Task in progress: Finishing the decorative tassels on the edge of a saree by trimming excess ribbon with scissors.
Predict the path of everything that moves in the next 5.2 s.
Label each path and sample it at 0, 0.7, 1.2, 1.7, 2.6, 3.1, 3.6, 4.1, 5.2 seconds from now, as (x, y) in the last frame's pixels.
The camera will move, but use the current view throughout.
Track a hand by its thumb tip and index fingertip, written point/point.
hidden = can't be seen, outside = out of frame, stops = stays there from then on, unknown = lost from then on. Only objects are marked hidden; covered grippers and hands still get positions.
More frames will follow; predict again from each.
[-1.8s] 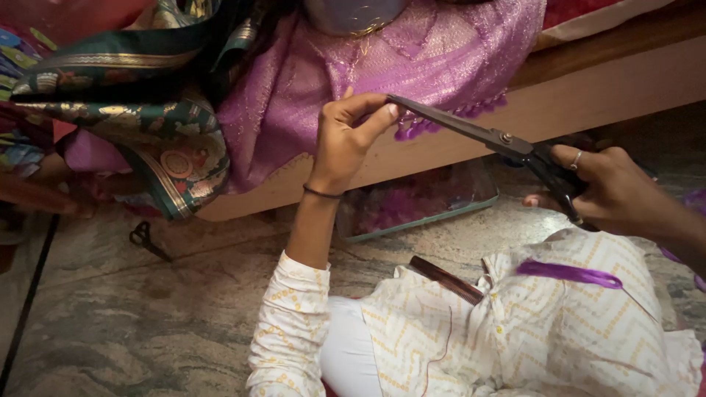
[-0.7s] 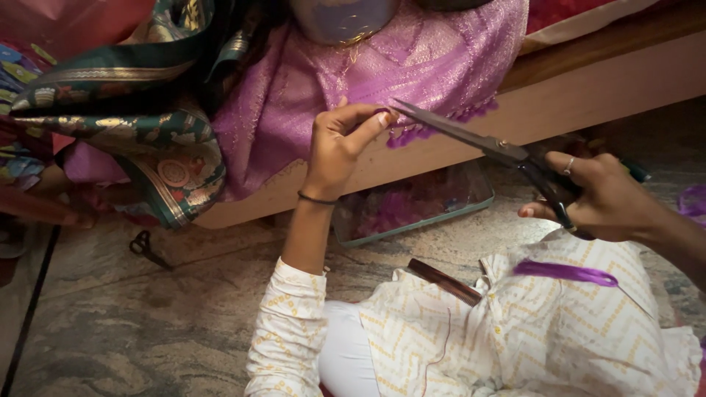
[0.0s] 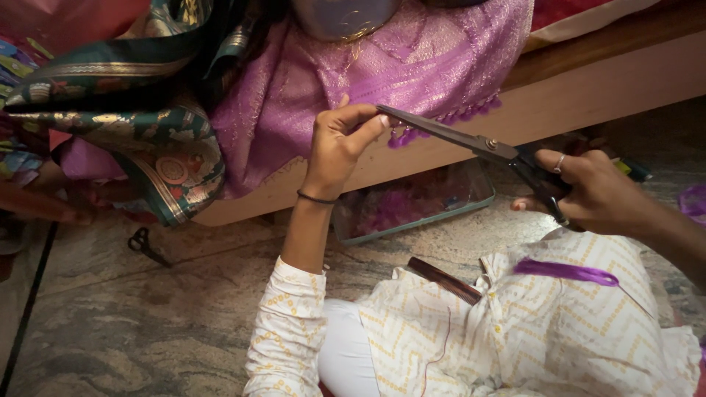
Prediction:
large black-handled scissors: (494, 149) (506, 143) (498, 157) (494, 156) (513, 276) (510, 369) outside outside (551, 333)
pink-purple saree with tassels: (370, 77) (364, 76) (362, 79) (362, 81) (343, 115) (344, 116) (356, 94) (373, 87) (376, 95)
left hand: (385, 120)/(391, 120) (382, 123)/(389, 123) (381, 131)/(388, 128) (382, 131)/(389, 131) (401, 138)/(401, 127) (395, 143)/(399, 140) (390, 148)/(395, 145) (393, 150)/(393, 145) (403, 155)/(390, 143)
right hand: (515, 208)/(552, 192) (528, 201)/(539, 179) (519, 220)/(539, 192) (517, 212)/(549, 193) (541, 316)/(532, 286) outside/(563, 373) outside/(572, 391) outside (604, 363)/(585, 352)

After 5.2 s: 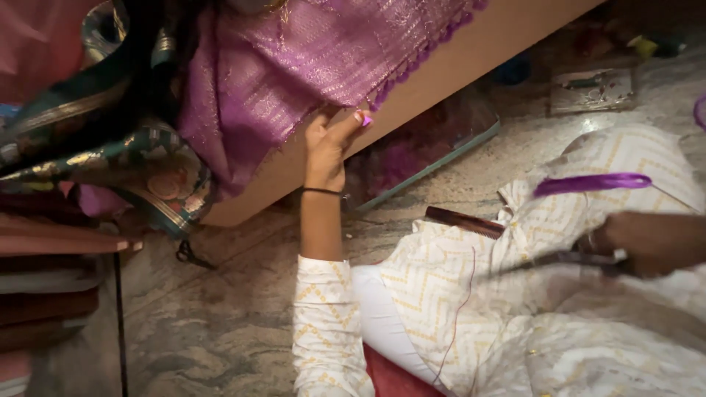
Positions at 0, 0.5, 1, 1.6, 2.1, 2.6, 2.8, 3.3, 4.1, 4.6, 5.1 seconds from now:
large black-handled scissors: (557, 258) (506, 125) (505, 118) (502, 108) (502, 104) (503, 104) (509, 111) (505, 102) (507, 103) (544, 169) (536, 341)
pink-purple saree with tassels: (314, 61) (312, 61) (308, 70) (314, 66) (313, 64) (311, 60) (310, 61) (310, 61) (312, 62) (315, 51) (287, 76)
left hand: (359, 117)/(347, 106) (356, 111)/(334, 98) (362, 114)/(346, 105) (365, 111)/(362, 109) (363, 109)/(342, 100) (365, 111)/(360, 108) (366, 110)/(360, 107) (368, 107)/(356, 101) (370, 111)/(368, 107) (357, 111)/(363, 106) (344, 106)/(343, 104)
right hand: (615, 277)/(595, 270) (615, 148)/(620, 146) unknown

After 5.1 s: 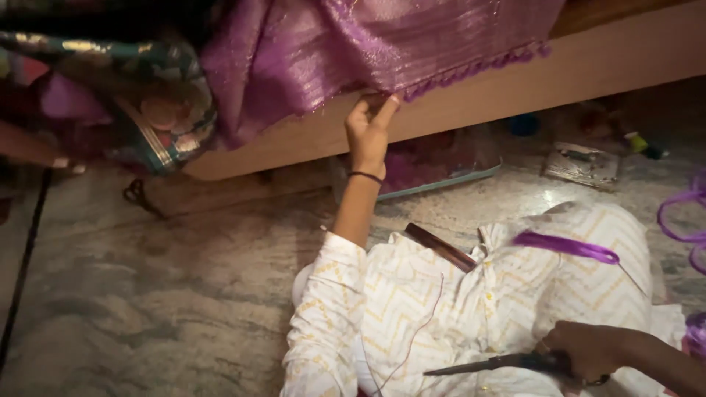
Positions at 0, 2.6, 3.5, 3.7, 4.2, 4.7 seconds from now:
brown comb: (441, 247) (441, 247) (441, 247) (441, 247) (441, 247) (420, 238)
purple thread bundle on a needle: (566, 246) (566, 246) (569, 240) (560, 235) (461, 298) (414, 309)
pink-purple saree with tassels: (370, 46) (384, 35) (350, 49) stops
left hand: (393, 98)/(392, 96) (376, 112)/(377, 109) (451, 248)/(455, 243) (493, 279)/(497, 262) (444, 282)/(443, 276) (381, 305)/(387, 296)
right hand: (569, 392)/(554, 374) (671, 237)/(692, 208) (611, 278)/(620, 272) (610, 267)/(609, 265) (463, 259)/(456, 239) (433, 239)/(433, 233)

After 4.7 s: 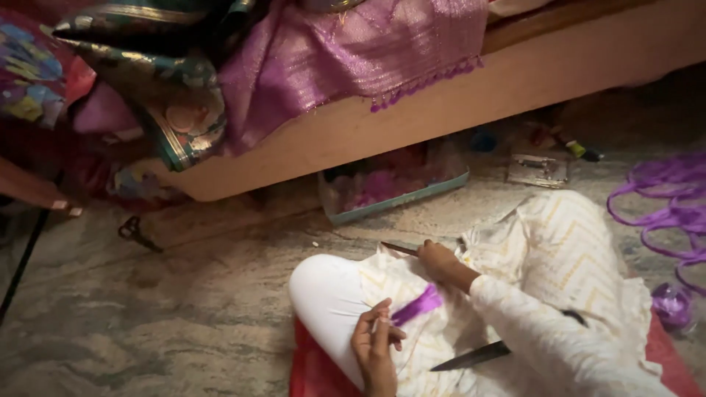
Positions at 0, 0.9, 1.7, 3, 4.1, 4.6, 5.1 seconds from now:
brown comb: (414, 253) (442, 249) (614, 257) (600, 227) (579, 221) (613, 194) (622, 186)
purple thread bundle on a needle: (417, 305) (441, 315) hidden (560, 233) (556, 239) (561, 231) (554, 232)
left hand: (383, 316)/(388, 308) (428, 324)/(438, 321) (567, 223)/(575, 224) (536, 251)/(542, 252) (533, 251)/(537, 254) stops
right hand: (424, 261)/(423, 256) (459, 266)/(458, 271) (594, 285)/(588, 280) (592, 235)/(595, 240) (584, 232)/(583, 230) (600, 228)/(601, 222) (605, 222)/(610, 231)

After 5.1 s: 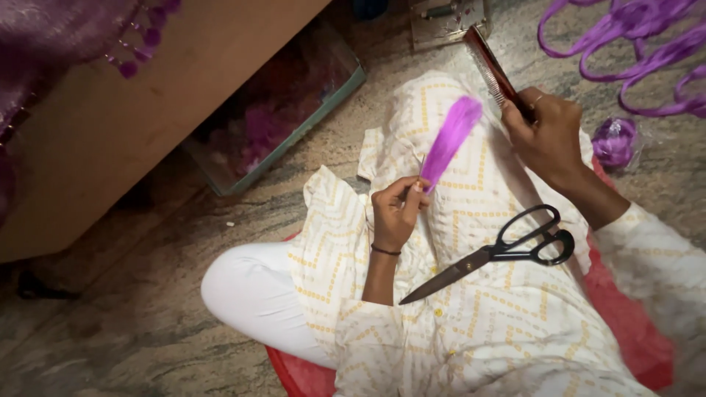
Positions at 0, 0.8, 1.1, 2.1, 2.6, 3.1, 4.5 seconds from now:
brown comb: (496, 75) (470, 148) (506, 106) (322, 335) stops
purple thread bundle on a needle: (449, 141) (446, 145) (446, 137) (316, 177) (297, 149) (271, 184) (231, 143)
pink-purple saree with tassels: (55, 39) (55, 39) (55, 39) (55, 39) (49, 10) (17, 25) outside
left hand: (419, 184)/(427, 182) (410, 184)/(418, 180) (407, 175)/(416, 173) (195, 117)/(203, 105) (199, 78)/(199, 65) (197, 100)/(198, 90) (178, 117)/(179, 117)
right hand: (497, 117)/(506, 125) (502, 157)/(507, 144) (527, 128)/(532, 121) (293, 112)/(293, 113) (269, 104)/(271, 102) (248, 132)/(249, 134) (199, 101)/(192, 98)

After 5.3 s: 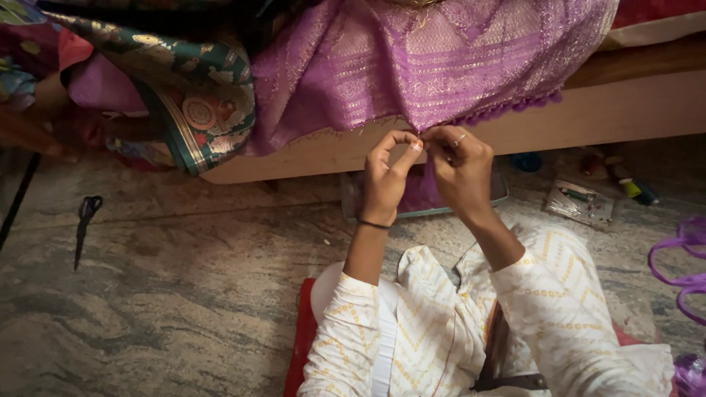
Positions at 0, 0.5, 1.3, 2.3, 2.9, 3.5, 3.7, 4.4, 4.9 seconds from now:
purple thread bundle on a needle: (428, 180) (424, 179) (438, 179) (430, 162) (433, 178) (424, 172) (431, 177) (421, 171) (421, 151)
pink-purple saree with tassels: (425, 66) (423, 65) (426, 65) (425, 53) (423, 62) (425, 55) (425, 53) (425, 48) (400, 46)
left hand: (420, 144)/(419, 145) (420, 144)/(420, 144) (427, 149)/(417, 136) (427, 130)/(440, 120) (430, 145)/(439, 146) (417, 140)/(429, 132) (421, 134)/(433, 129) (416, 125)/(424, 118) (409, 113)/(415, 129)
right hand: (430, 140)/(427, 135) (428, 141)/(424, 136) (436, 143)/(436, 136) (441, 106)/(437, 104) (441, 137)/(439, 129) (435, 113)/(432, 106) (441, 108)/(436, 99) (431, 107)/(424, 108) (421, 67)/(422, 62)

